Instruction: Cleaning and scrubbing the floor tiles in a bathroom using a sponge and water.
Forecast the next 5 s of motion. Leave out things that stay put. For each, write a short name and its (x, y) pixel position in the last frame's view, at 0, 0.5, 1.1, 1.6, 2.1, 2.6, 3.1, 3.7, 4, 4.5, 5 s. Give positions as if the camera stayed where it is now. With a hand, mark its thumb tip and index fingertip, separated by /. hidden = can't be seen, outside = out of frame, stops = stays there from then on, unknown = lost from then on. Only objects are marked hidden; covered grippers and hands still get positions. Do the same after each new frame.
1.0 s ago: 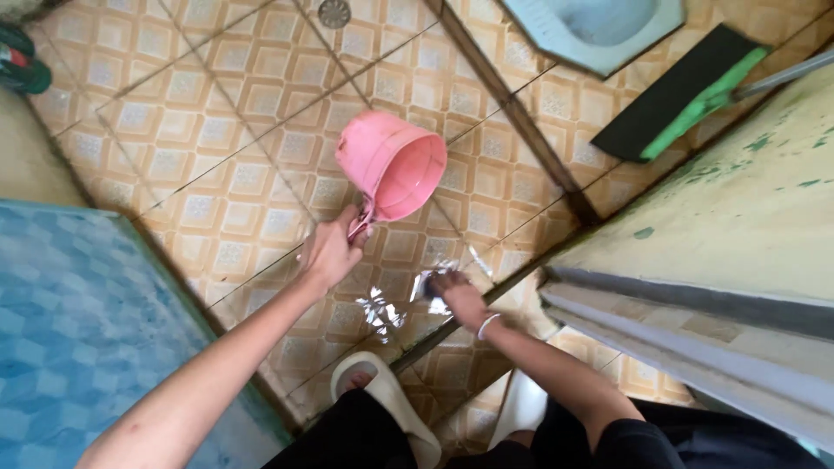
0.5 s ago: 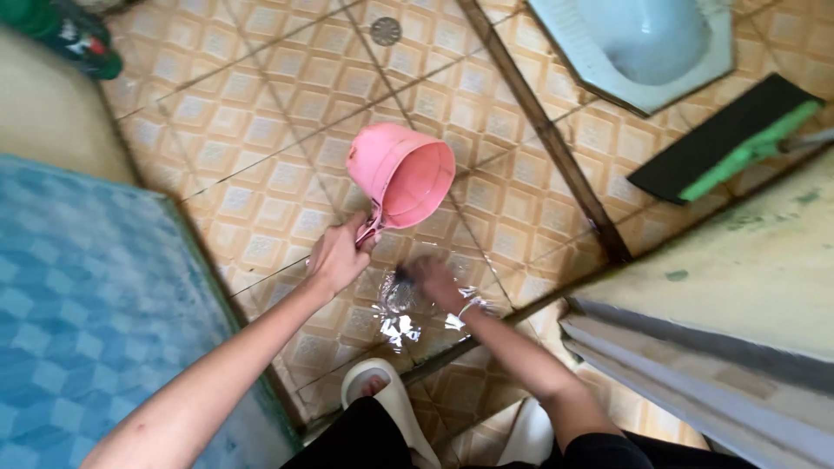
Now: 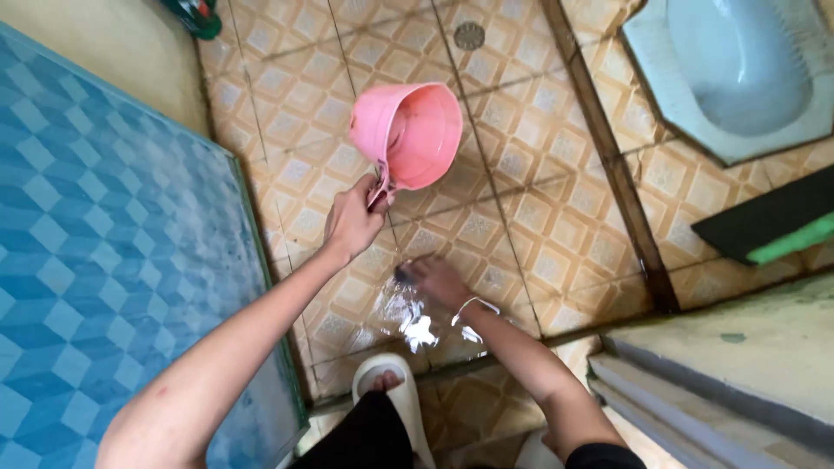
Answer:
pink plastic water dipper: (405, 138) (347, 102) (245, 102) (207, 109) (220, 99) (203, 108) (200, 128) (187, 196) (184, 195) (153, 181) (154, 185)
small dark scrubbing sponge: (405, 274) (355, 265) (335, 231) (307, 241) (305, 226) (302, 212) (300, 199) (303, 183) (305, 176) hidden hidden
left hand: (390, 194)/(378, 189) (347, 171)/(334, 170) (266, 180)/(257, 182) (225, 174)/(228, 174) (236, 167)/(230, 164) (220, 171)/(221, 175) (219, 187)/(225, 195) (221, 257)/(232, 266) (207, 264)/(220, 265) (184, 261)/(197, 270) (182, 265)/(195, 272)
right hand: (415, 277)/(407, 260) (358, 265)/(358, 255) (345, 233)/(336, 225) (307, 232)/(305, 232) (264, 220)/(257, 208) (269, 215)/(260, 198) (308, 208)/(293, 198) (301, 216)/(293, 213) (297, 188)/(298, 179) (268, 183)/(269, 176) (262, 235)/(253, 226)

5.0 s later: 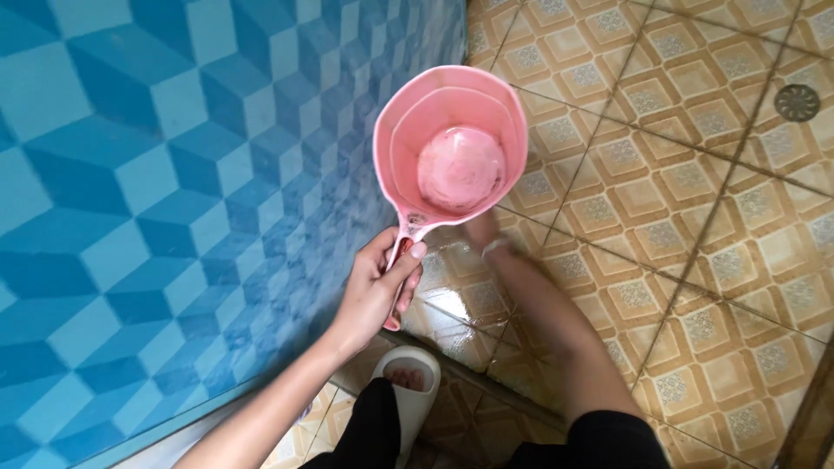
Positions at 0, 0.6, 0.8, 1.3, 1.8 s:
pink plastic water dipper: (448, 150) (463, 131) (476, 144) (479, 166) (531, 221)
small dark scrubbing sponge: hidden hidden hidden (524, 221) (649, 261)
left hand: (421, 245)/(422, 253) (435, 236)/(436, 241) (445, 245)/(445, 251) (453, 259)/(453, 265) (496, 294)/(496, 299)
right hand: (450, 205)/(447, 190) (410, 280)/(406, 275) (440, 239)/(433, 245) (535, 242)/(526, 222) (625, 289)/(622, 279)

